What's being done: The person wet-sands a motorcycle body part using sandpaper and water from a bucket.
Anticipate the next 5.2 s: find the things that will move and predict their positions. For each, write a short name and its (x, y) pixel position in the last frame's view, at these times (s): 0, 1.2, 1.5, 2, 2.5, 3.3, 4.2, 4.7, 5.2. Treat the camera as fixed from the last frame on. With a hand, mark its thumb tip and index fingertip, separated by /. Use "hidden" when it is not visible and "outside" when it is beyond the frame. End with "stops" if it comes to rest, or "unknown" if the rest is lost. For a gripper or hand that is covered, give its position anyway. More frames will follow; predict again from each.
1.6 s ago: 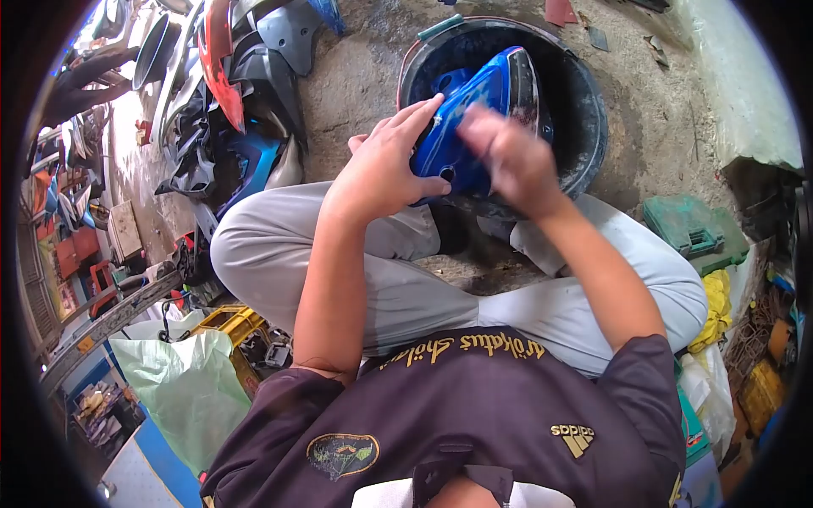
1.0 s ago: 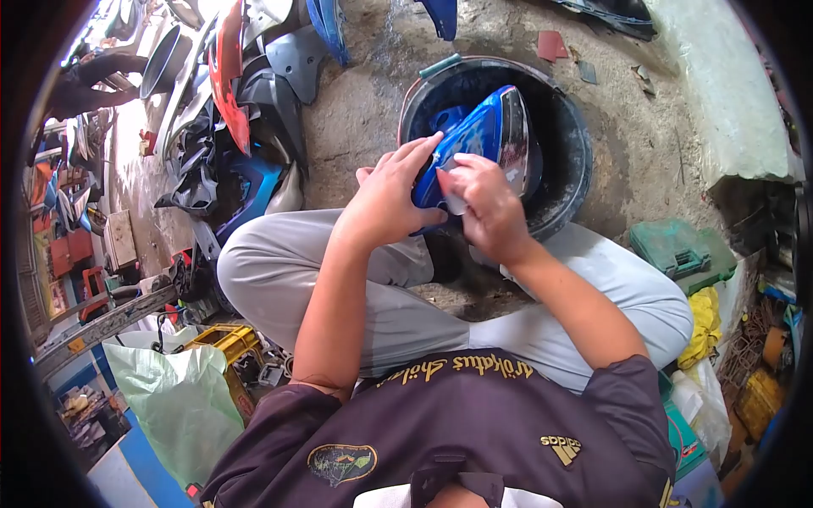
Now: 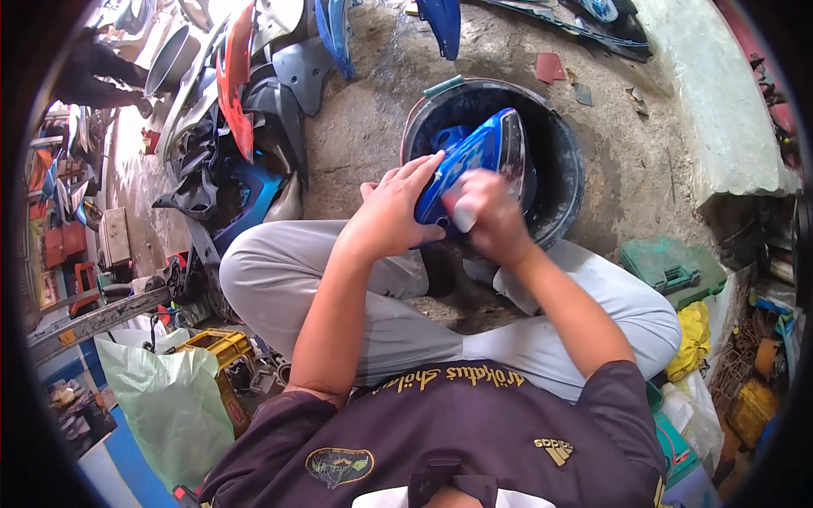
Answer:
blue motorcycle fairing: (476, 159) (475, 157) (476, 154) (482, 151) (470, 170) (471, 174) (468, 177) (467, 172) (467, 167)
red folded sandpaper: (457, 208) (466, 183) (472, 177) (460, 176) (483, 156) (489, 153) (506, 153) (473, 177) (470, 174)
right hand: (458, 207)/(463, 203) (482, 184)/(476, 172) (479, 184)/(472, 165) (469, 175)/(463, 168) (486, 172)/(483, 156) (487, 176)/(487, 162) (506, 159)/(505, 154) (480, 192)/(475, 182) (478, 188)/(465, 173)

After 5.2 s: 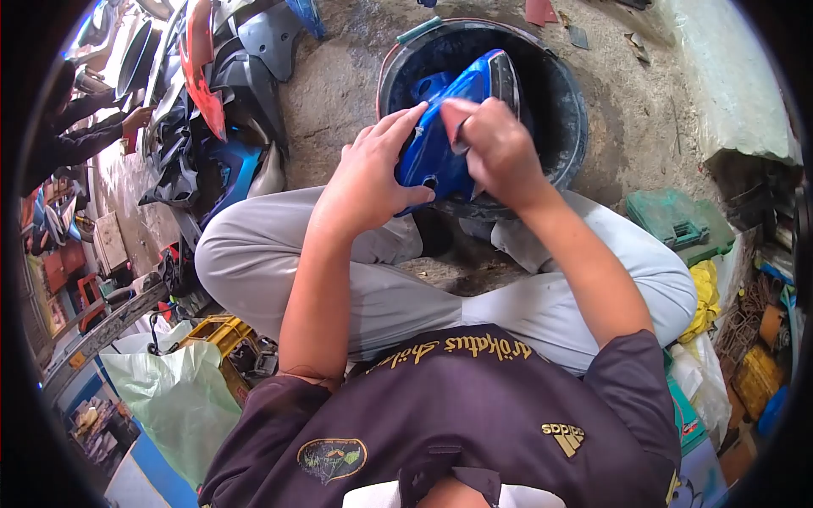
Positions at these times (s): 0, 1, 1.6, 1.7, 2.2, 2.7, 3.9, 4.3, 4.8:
blue motorcycle fairing: (451, 114) (453, 123) (452, 123) (452, 121) (448, 139) (456, 135) (456, 141) stops
red folded sandpaper: (455, 122) (483, 94) (484, 92) (469, 97) (469, 81) (484, 94) (476, 96) (481, 99) (497, 88)
left hand: (423, 196)/(421, 105) (423, 193)/(419, 101) (423, 191)/(418, 101) (423, 192)/(418, 101) (438, 223)/(430, 117) (458, 242)/(435, 127) (450, 231)/(432, 121) (445, 231)/(431, 121) (442, 230)/(435, 119)
right hand: (467, 138)/(448, 121) (492, 113)/(476, 93) (487, 111)/(480, 92) (478, 116)/(470, 102) (471, 106)/(469, 91) (479, 103)/(480, 92) (480, 105)/(475, 92) (475, 109)/(475, 96) (485, 102)/(484, 93)

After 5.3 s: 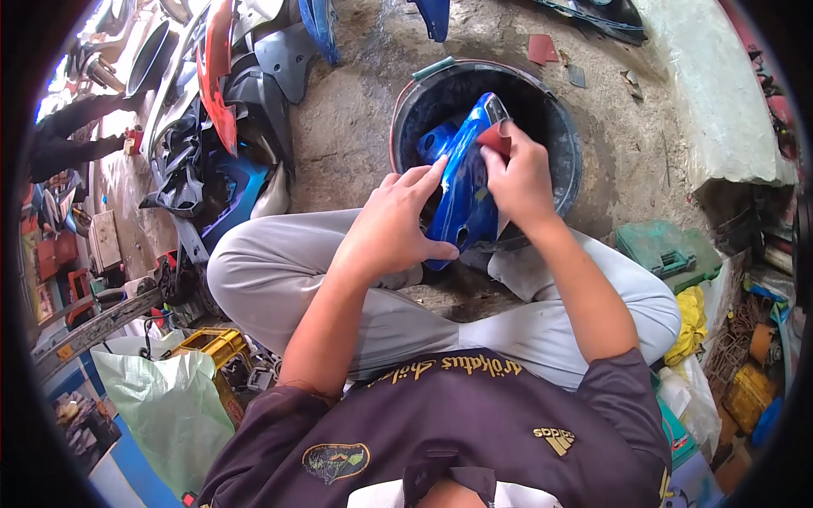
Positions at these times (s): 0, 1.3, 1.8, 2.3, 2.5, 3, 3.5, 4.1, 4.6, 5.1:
red folded sandpaper: (495, 137) (501, 177) (509, 191) (499, 198) (503, 186) (486, 198) (490, 186) (478, 189) (464, 197) (488, 177)
right hand: (488, 150)/(486, 138) (484, 185)/(489, 174) (487, 196)/(495, 185) (479, 200)/(486, 192) (483, 190)/(487, 182) (476, 203)/(476, 194) (480, 194)/(481, 188) (469, 207)/(467, 196) (465, 211)/(483, 206) (490, 191)/(486, 178)

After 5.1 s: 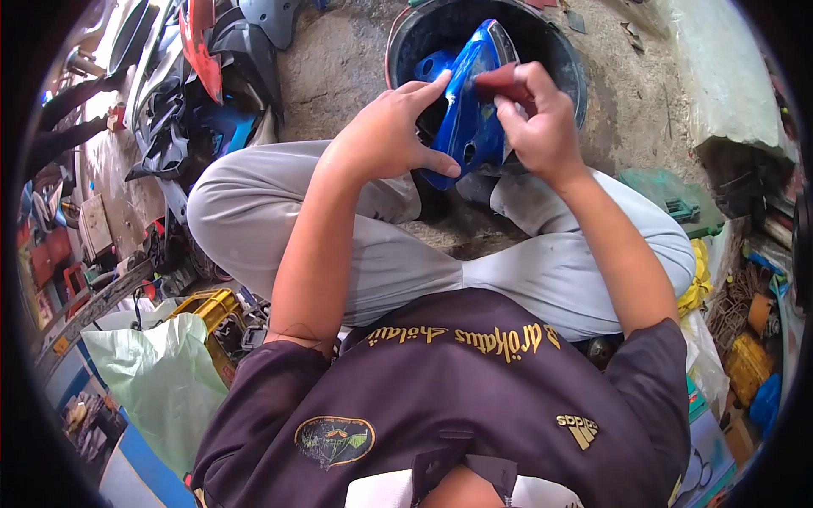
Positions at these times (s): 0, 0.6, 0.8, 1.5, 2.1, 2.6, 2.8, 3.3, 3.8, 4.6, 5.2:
blue motorcycle fairing: (473, 97) (467, 92) (468, 87) (468, 89) (470, 88) (471, 88) (478, 77) (474, 73) (473, 86) (483, 74) (470, 81)
red folded sandpaper: (495, 84) (486, 106) (478, 108) (487, 76) (486, 77) (486, 71) (458, 97) (468, 90) (491, 68) (464, 93) (473, 81)
right hand: (498, 99)/(494, 85) (490, 122)/(484, 99) (481, 121)/(478, 95) (492, 99)/(481, 78) (491, 97)/(484, 83) (494, 85)/(485, 67) (474, 118)/(465, 104) (475, 109)/(469, 94) (496, 86)/(489, 71) (478, 103)/(474, 89) (481, 93)/(478, 83)

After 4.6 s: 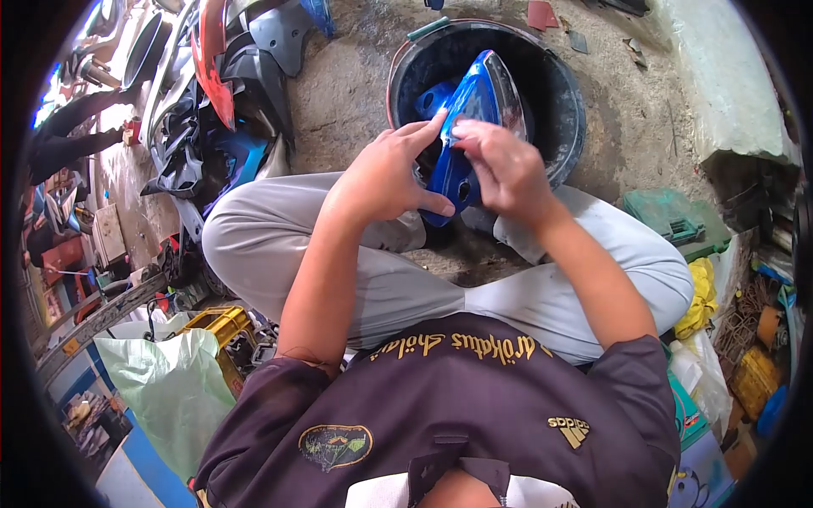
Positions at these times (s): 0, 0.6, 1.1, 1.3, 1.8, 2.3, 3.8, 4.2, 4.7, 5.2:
blue motorcycle fairing: (476, 112) (464, 120) (474, 109) (469, 126) (464, 114) (470, 106) (469, 110) (469, 110) (474, 113) (465, 120)
red folded sandpaper: (457, 133) (467, 120) (456, 128) (484, 102) (464, 115) (464, 130) (459, 139) (467, 124) (451, 140) (482, 116)
right hand: (472, 142)/(466, 129) (474, 132)/(471, 122) (465, 146)/(458, 135) (487, 122)/(480, 106) (476, 134)/(469, 122) (470, 154)/(459, 140) (467, 158)/(458, 149) (480, 144)/(473, 128) (465, 157)/(454, 145) (487, 134)/(481, 120)

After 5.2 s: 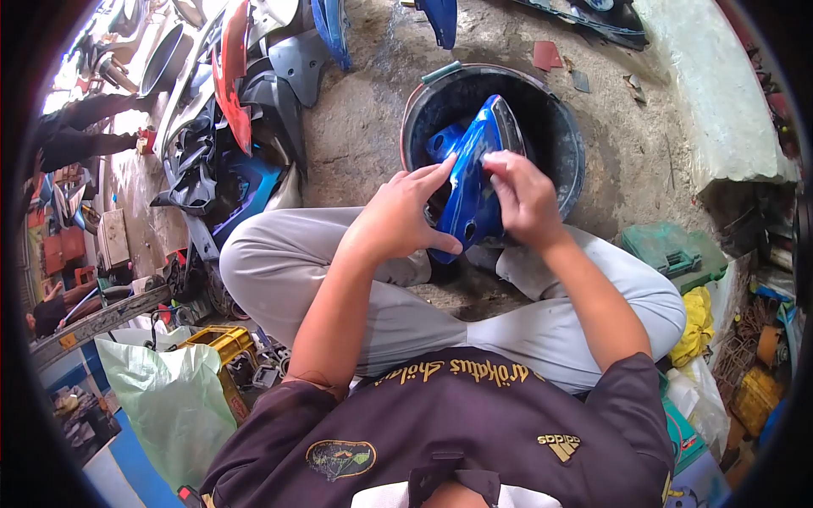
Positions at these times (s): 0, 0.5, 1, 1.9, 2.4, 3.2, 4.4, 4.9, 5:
blue motorcycle fairing: (474, 165) (481, 156) (480, 152) (483, 154) (482, 151) (475, 164) (477, 163) (483, 150) (476, 162)
red folded sandpaper: (489, 163) (479, 171) (475, 170) (475, 174) (482, 160) (493, 161) (485, 151) (474, 164) (487, 148)
right hand: (493, 179)/(488, 166) (490, 181)/(480, 173) (485, 183)/(475, 171) (485, 187)/(476, 178) (491, 173)/(484, 162) (495, 173)/(492, 159) (491, 168)/(484, 155) (488, 177)/(479, 166) (498, 167)/(489, 154)

